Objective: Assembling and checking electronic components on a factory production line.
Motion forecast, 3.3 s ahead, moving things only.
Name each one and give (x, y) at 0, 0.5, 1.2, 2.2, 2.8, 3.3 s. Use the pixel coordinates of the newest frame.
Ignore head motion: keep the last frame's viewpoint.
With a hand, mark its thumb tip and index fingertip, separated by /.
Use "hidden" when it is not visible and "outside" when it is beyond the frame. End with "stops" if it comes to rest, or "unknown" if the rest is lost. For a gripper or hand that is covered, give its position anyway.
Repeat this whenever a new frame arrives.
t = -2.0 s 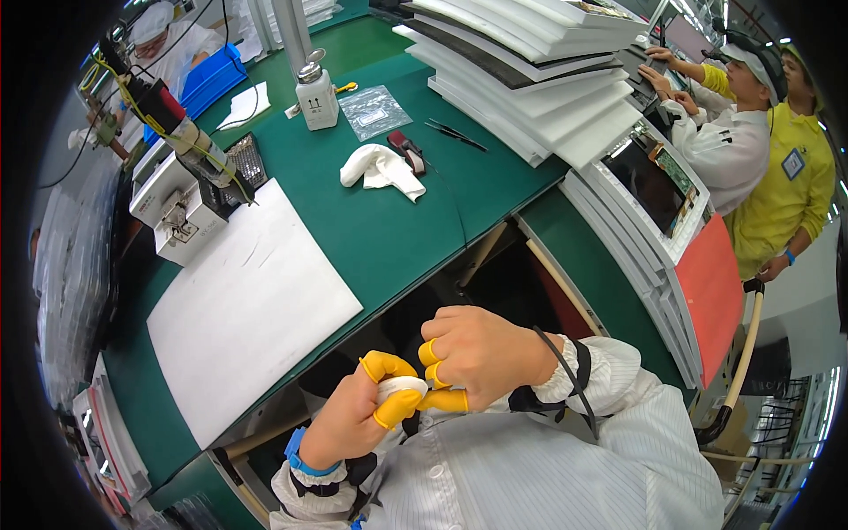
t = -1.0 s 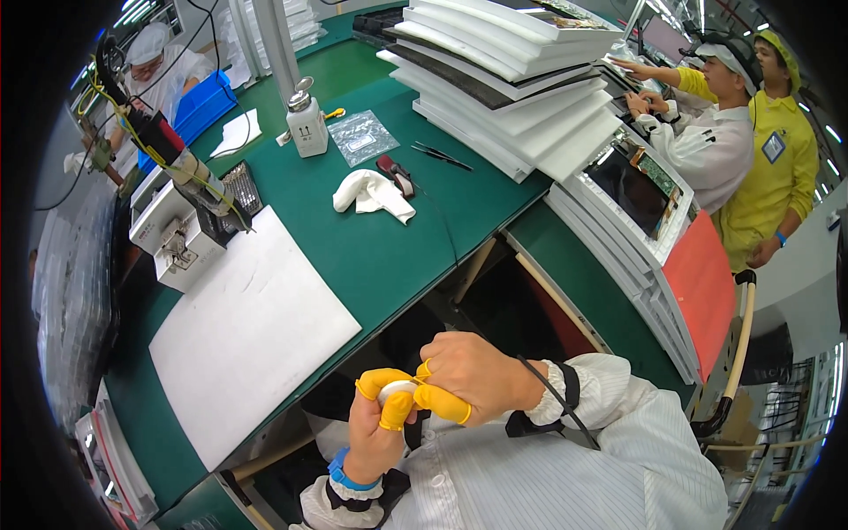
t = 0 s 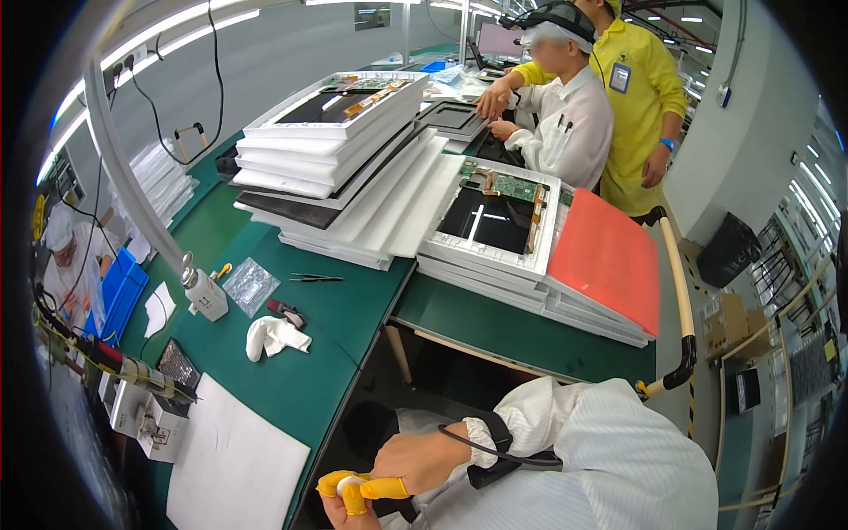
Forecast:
small white round disc: (350, 486) (359, 489) (333, 494) (371, 489) (355, 490) (369, 497)
left hand: (349, 484)/(357, 479) (359, 490)/(356, 478) (332, 496)/(336, 484) (374, 487)/(377, 487) (354, 484)/(359, 482) (369, 490)/(375, 492)
right hand: (383, 493)/(401, 488) (392, 495)/(395, 482) (401, 497)/(398, 471) (417, 496)/(422, 480) (428, 507)/(429, 492) (420, 502)/(422, 488)

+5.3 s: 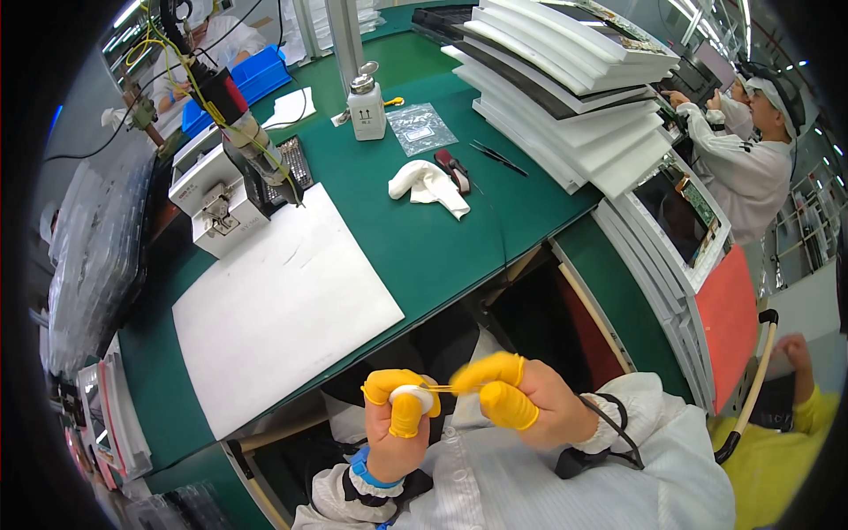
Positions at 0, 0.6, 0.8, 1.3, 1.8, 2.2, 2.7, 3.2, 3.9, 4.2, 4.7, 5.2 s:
small white round disc: (411, 397) (261, 377) (368, 406) (445, 411) (451, 409) (451, 406) (463, 416) (447, 406) (432, 395) (419, 394) (424, 410) (366, 428)
left hand: (406, 405)/(407, 379) (292, 386)/(324, 379) (353, 412)/(362, 384) (464, 425)/(453, 405) (469, 424)/(455, 402) (465, 425)/(456, 400) (470, 417)/(465, 408) (465, 413)/(458, 402) (446, 402)/(441, 384) (416, 394)/(422, 377) (407, 401)/(427, 389) (345, 435)/(365, 405)
right hand: (482, 412)/(465, 395) (489, 379)/(504, 377) (468, 403)/(467, 364) (463, 384)/(446, 330) (463, 382)/(447, 323) (469, 380)/(461, 339) (457, 412)/(448, 382) (473, 409)/(470, 402) (463, 396)/(461, 397) (461, 394)/(457, 396) (472, 402)/(467, 405) (486, 385)/(489, 392)

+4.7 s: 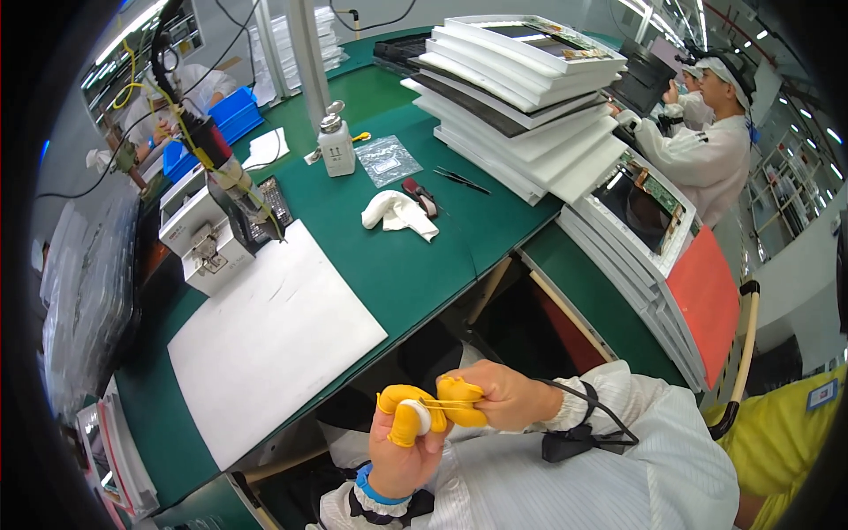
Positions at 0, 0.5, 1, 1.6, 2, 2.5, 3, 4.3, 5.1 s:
small white round disc: (415, 416) (362, 433) (382, 406) (404, 403) (382, 374) (395, 375) hidden hidden hidden
left hand: (398, 409)/(416, 397) (343, 441)/(359, 413) (390, 414)/(385, 388) (427, 394)/(406, 378) (367, 368)/(382, 353) (381, 385)/(387, 370) (367, 505)/(362, 501) (390, 520)/(391, 523) (394, 523)/(387, 528)
right hand: (460, 407)/(456, 410) (471, 390)/(475, 395) (423, 386)/(408, 340) (397, 378)/(380, 340) (408, 367)/(388, 345) (399, 388)/(379, 362) (393, 495)/(386, 492) (394, 518)/(383, 510) (371, 510)/(359, 505)

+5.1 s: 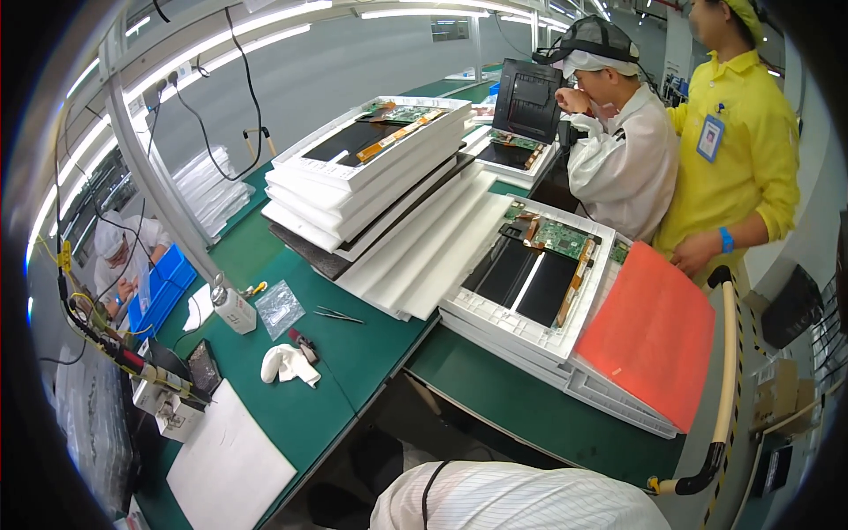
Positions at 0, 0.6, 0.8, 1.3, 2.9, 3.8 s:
left hand: outside outside outside outside (217, 499)/(212, 494) (128, 510)/(123, 507)
right hand: outside outside outside outside/(212, 506) (282, 479)/(258, 459) (291, 480)/(269, 460)

